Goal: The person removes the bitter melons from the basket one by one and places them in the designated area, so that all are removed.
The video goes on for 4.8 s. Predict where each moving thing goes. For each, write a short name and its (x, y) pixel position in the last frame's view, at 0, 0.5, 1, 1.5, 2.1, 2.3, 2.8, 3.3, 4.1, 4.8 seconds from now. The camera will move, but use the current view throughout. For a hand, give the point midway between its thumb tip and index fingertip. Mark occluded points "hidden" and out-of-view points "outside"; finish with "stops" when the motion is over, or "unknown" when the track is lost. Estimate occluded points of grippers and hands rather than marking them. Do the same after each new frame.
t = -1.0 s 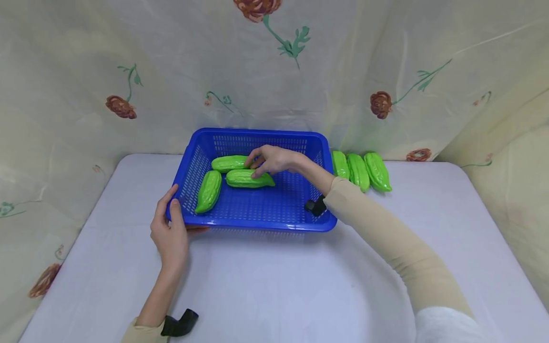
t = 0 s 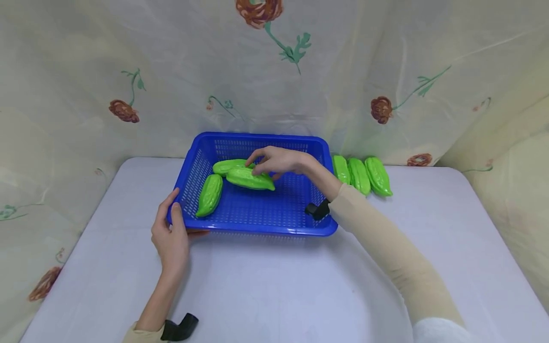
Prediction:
green bitter melon: (250, 178) (250, 163) (265, 154) (293, 151) (327, 153) (336, 155) (366, 156) (399, 162) (397, 176) (395, 177)
right hand: (256, 170) (260, 156) (277, 147) (305, 144) (338, 148) (347, 150) (376, 154) (407, 160) (402, 172) (401, 172)

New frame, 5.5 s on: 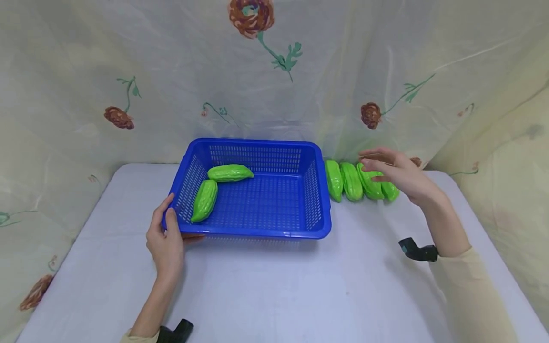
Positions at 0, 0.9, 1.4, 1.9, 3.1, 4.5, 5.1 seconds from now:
green bitter melon: (230, 173) (230, 173) (230, 173) (230, 173) (231, 177) (230, 168) (247, 161)
right hand: (362, 159) (265, 161) (241, 162) (241, 164) (244, 174) (242, 165) (260, 158)

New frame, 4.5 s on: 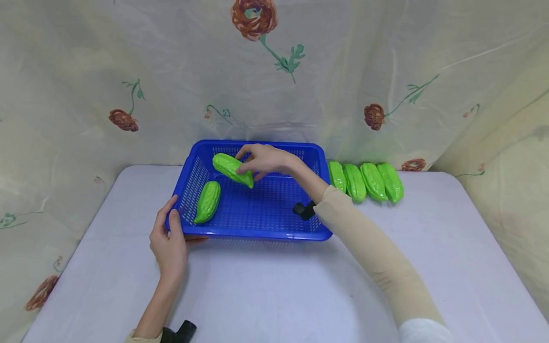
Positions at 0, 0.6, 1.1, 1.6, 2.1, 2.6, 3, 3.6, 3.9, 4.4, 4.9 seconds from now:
green bitter melon: (233, 170) (250, 162) (287, 164) (319, 159) (351, 157) (385, 161) (408, 168) (411, 182) stops
right hand: (245, 167) (263, 160) (301, 161) (331, 158) (361, 157) (392, 162) (412, 169) (411, 181) stops

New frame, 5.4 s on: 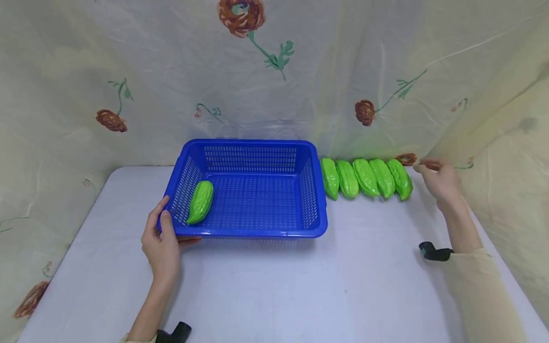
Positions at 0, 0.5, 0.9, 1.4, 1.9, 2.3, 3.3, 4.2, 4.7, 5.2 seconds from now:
right hand: (415, 163) (387, 148) (345, 140) (298, 136) (260, 142) (240, 150) (219, 184) (214, 194) (210, 195) (212, 182)

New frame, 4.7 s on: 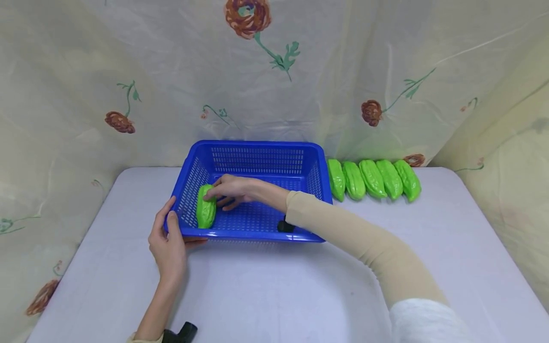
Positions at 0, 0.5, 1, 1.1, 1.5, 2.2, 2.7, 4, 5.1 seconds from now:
green bitter melon: (206, 206) (210, 198) (211, 171) (214, 168) (242, 157) (313, 148) (364, 148) (423, 164) hidden
right hand: (216, 196) (218, 183) (223, 155) (225, 152) (251, 141) (319, 136) (368, 136) (425, 153) unknown

